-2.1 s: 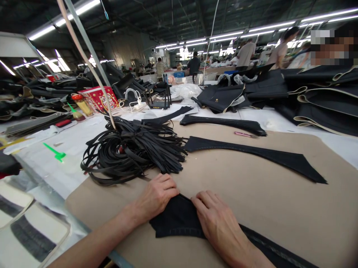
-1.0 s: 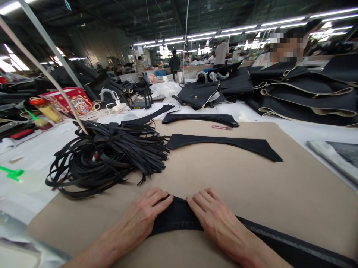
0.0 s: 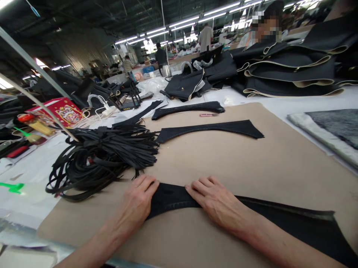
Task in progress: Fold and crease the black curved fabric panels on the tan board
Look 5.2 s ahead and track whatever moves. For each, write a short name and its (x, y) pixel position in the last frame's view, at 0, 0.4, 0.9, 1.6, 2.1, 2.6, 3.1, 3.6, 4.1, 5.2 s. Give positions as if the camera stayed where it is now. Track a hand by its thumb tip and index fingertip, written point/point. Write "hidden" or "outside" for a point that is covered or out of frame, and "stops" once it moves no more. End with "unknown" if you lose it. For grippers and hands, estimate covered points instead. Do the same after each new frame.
black curved fabric panel: (199, 198) (199, 199) (210, 200) (223, 202) (236, 205) (243, 207) (253, 211) (249, 209) (250, 210) (219, 202)
left hand: (153, 189)/(165, 184) (175, 200)/(191, 187) (178, 200)/(195, 192) (206, 203)/(223, 193) (220, 208)/(231, 196) (232, 212)/(238, 199) (249, 216)/(249, 203) (259, 224)/(271, 204) (269, 230)/(278, 206) (187, 206)/(186, 190)
right hand: (197, 198)/(188, 190) (200, 196)/(195, 191) (227, 203)/(222, 198) (229, 203)/(227, 202) (256, 203)/(257, 208) (273, 216)/(253, 202) (296, 211)/(283, 210) (318, 223)/(291, 210) (353, 235)/(312, 201) unknown

